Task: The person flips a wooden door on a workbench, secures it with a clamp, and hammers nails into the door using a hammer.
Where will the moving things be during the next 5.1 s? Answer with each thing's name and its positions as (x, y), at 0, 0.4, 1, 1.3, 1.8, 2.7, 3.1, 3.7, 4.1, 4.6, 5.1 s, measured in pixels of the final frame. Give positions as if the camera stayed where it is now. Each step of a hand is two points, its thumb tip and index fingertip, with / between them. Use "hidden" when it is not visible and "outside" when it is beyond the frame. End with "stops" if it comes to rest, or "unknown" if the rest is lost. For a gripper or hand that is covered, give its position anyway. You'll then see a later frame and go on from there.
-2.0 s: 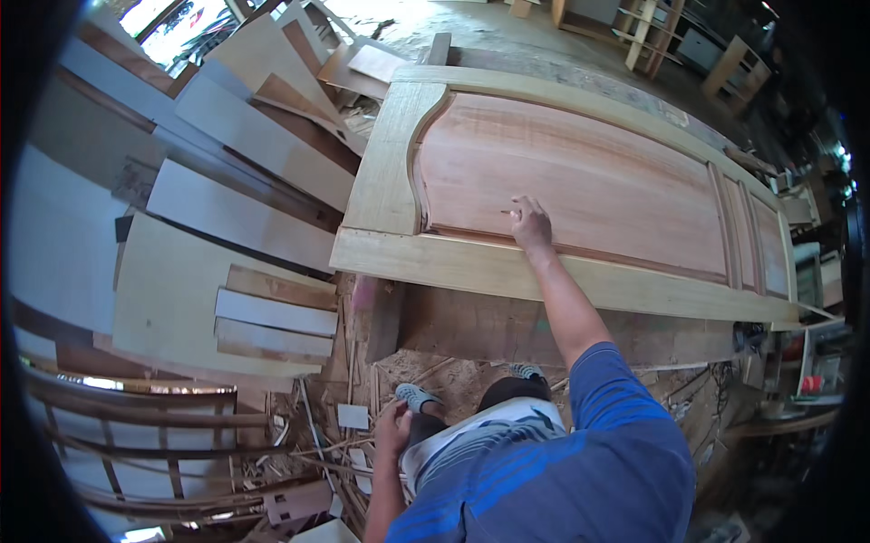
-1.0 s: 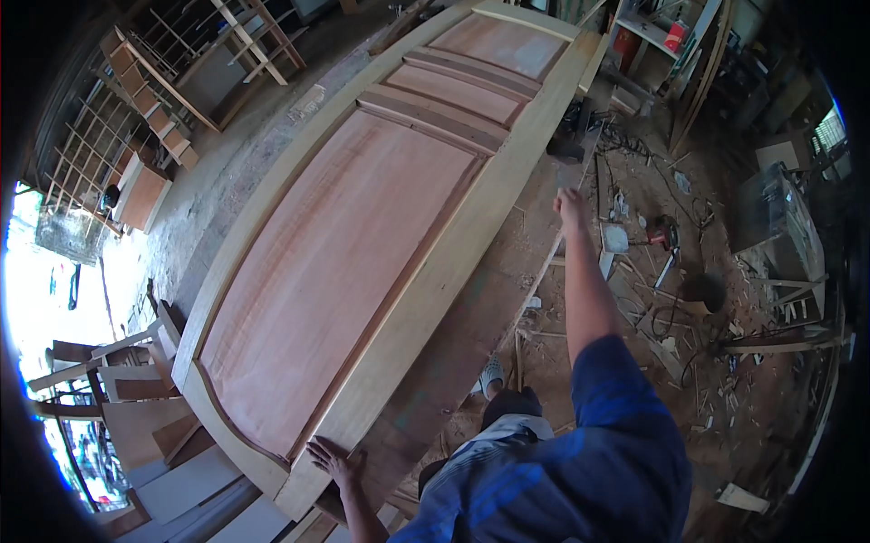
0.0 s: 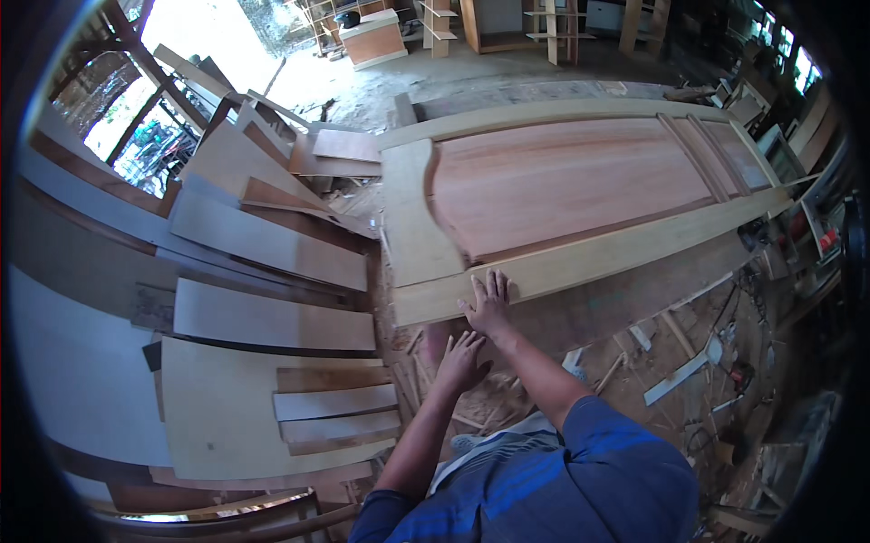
wooden panel door: (598, 179) (598, 179) (598, 179) (598, 179) (580, 144) (563, 120) (565, 101) (528, 111) (372, 89) (248, 83) (249, 90)
left hand: (488, 365)/(481, 333) (418, 349)/(414, 335) (391, 254)/(391, 240) (398, 222)/(404, 198) (400, 156)/(402, 163) (379, 98)/(389, 106) (337, 55)/(351, 55) (273, 69)/(291, 40) (235, 118)/(244, 38) (240, 185)/(273, 78) (263, 208)/(276, 95)
right hand: (460, 301)/(477, 272) (434, 315)/(457, 276) (425, 297)/(461, 274) (433, 286)/(468, 273) (439, 304)/(450, 354) (424, 285)/(429, 325) (432, 285)/(431, 311) (437, 299)/(450, 301) (373, 234)/(435, 239) (188, 31)/outside (185, 28)/outside

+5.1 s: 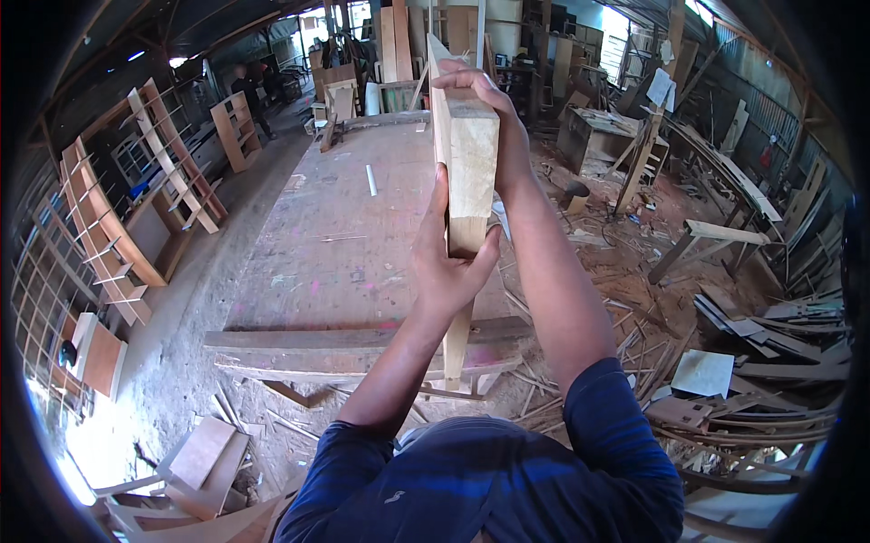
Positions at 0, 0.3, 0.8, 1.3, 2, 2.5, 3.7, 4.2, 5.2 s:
wooden panel door: (455, 156) (459, 150) (446, 164) (436, 166) (445, 193) (439, 181) (450, 167) (448, 157) (445, 134)
left hand: (492, 234)/(436, 173) (491, 259)/(436, 179) (480, 252)/(447, 180) (469, 250)/(451, 180) (491, 243)/(439, 173) (481, 218)/(421, 178) (442, 208)/(402, 214) (447, 203)/(405, 214) (402, 260)/(336, 309)
right hand: (478, 88)/(436, 85) (527, 112)/(476, 77) (509, 178)/(467, 145) (504, 197)/(481, 150) (465, 274)/(479, 235) (462, 309)/(472, 261) (431, 155)/(401, 105) (421, 150)/(415, 103) (418, 86)/(418, 67)

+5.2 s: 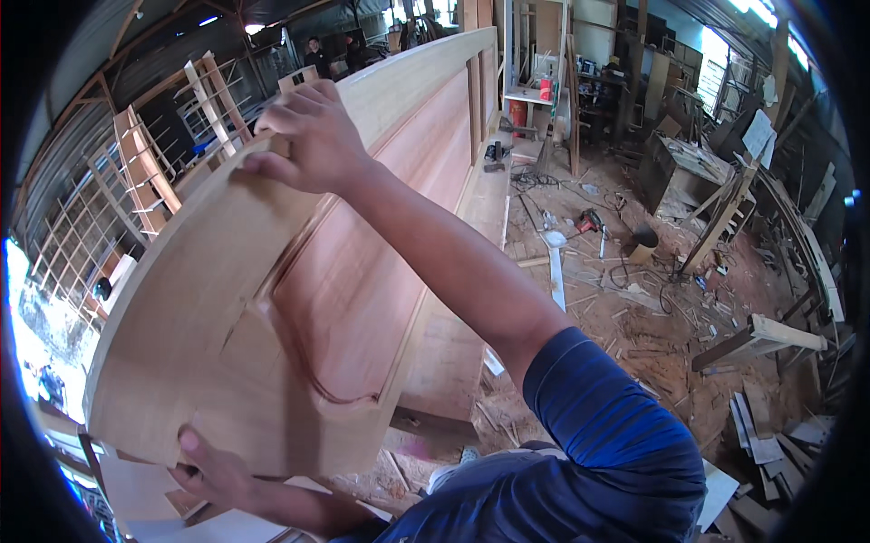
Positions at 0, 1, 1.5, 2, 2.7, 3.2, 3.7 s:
wooden panel door: (401, 190) (470, 142) (470, 115) (467, 96) stops
left hand: (175, 432)/(165, 427) (285, 126)/(255, 117) unknown
right hand: (244, 179)/(267, 133) (432, 101)/(436, 69) (466, 49)/(471, 34) (463, 32)/(460, 34) (469, 23)/(463, 20) (468, 24)/(463, 31) (468, 21)/(460, 32)

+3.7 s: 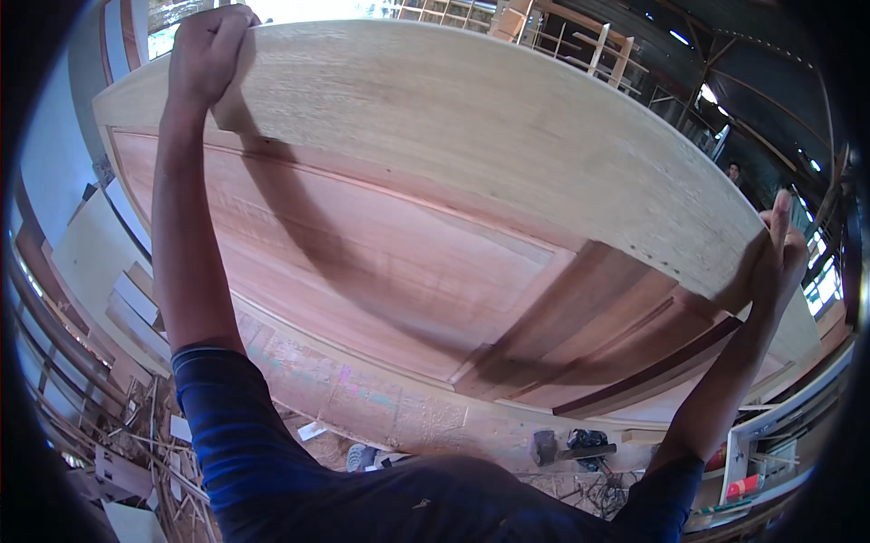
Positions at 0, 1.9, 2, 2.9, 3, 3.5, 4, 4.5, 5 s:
wooden panel door: (415, 258) (214, 203) (207, 202) (170, 185) (174, 187) (151, 192) (105, 173) (136, 202) (130, 221)
left hand: (236, 13)/(242, 28) (188, 53)/(192, 62) (185, 58)/(190, 64) (99, 147)/(107, 148) (106, 142)/(116, 144) (106, 152)/(118, 148) (111, 182)/(130, 180) (154, 233)/(164, 238) (142, 285)/(147, 281)
right hand: (780, 192)/(759, 221) (259, 171)/(281, 129) (258, 176)/(280, 135) (190, 205)/(209, 203) (187, 213)/(196, 208) (134, 181)/(147, 181) (88, 106)/(91, 111) (78, 108)/(82, 122) (59, 124)/(64, 137)

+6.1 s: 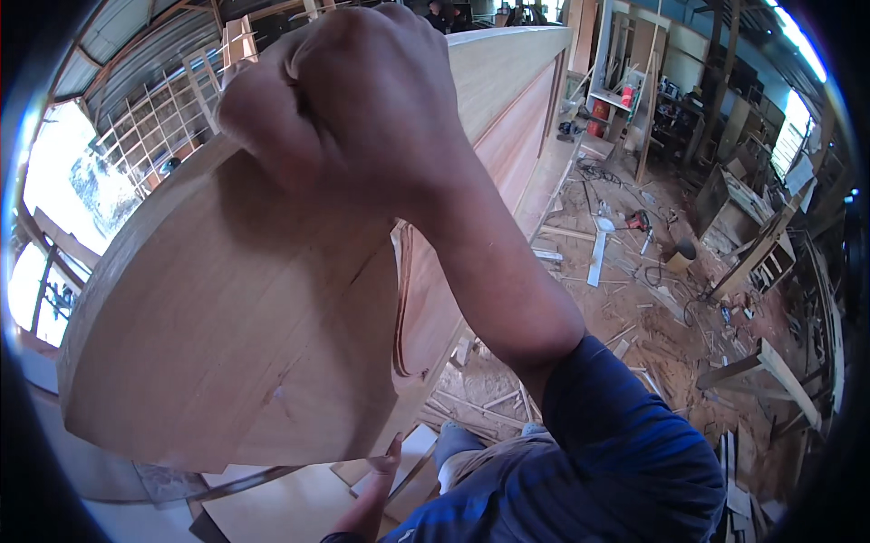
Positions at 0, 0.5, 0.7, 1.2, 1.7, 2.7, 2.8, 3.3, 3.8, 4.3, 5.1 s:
wooden panel door: (469, 190) (484, 195) (483, 192) (478, 193) (495, 192) (645, 190) (662, 185) (734, 212) (737, 222) (735, 219) (775, 231)
left hand: (402, 441)/(384, 429) (400, 439)/(387, 433) (403, 443)/(390, 436) (423, 451)/(409, 444) (451, 457)/(436, 449) unknown
right hand: (238, 104)/(313, 125) (267, 113)/(335, 126) (267, 107)/(334, 112) (349, 116)/(388, 121) (502, 117)/(509, 153) (650, 127)/(598, 149) (705, 132)/(635, 137) (793, 256)/(758, 242) (797, 276)/(774, 269) (803, 277)/(785, 273) (803, 229)/(792, 228)

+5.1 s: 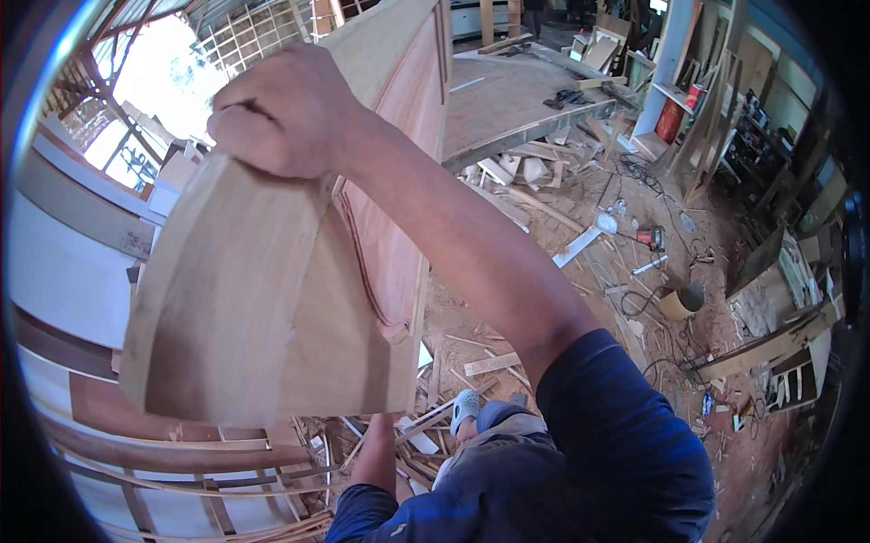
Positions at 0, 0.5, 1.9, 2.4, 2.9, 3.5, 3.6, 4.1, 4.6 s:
wooden panel door: (387, 156) (504, 208) (551, 128) (629, 100) (574, 102) (555, 100) (544, 93) (565, 83) (622, 67)
right hand: (230, 125)/(251, 130) (320, 391)/(299, 257) (787, 238)/(796, 171) (786, 204)/(793, 193) (779, 252)/(779, 247) (771, 179)/(767, 172) (769, 160)/(763, 155) (761, 145)/(753, 143) (756, 124)/(754, 131)

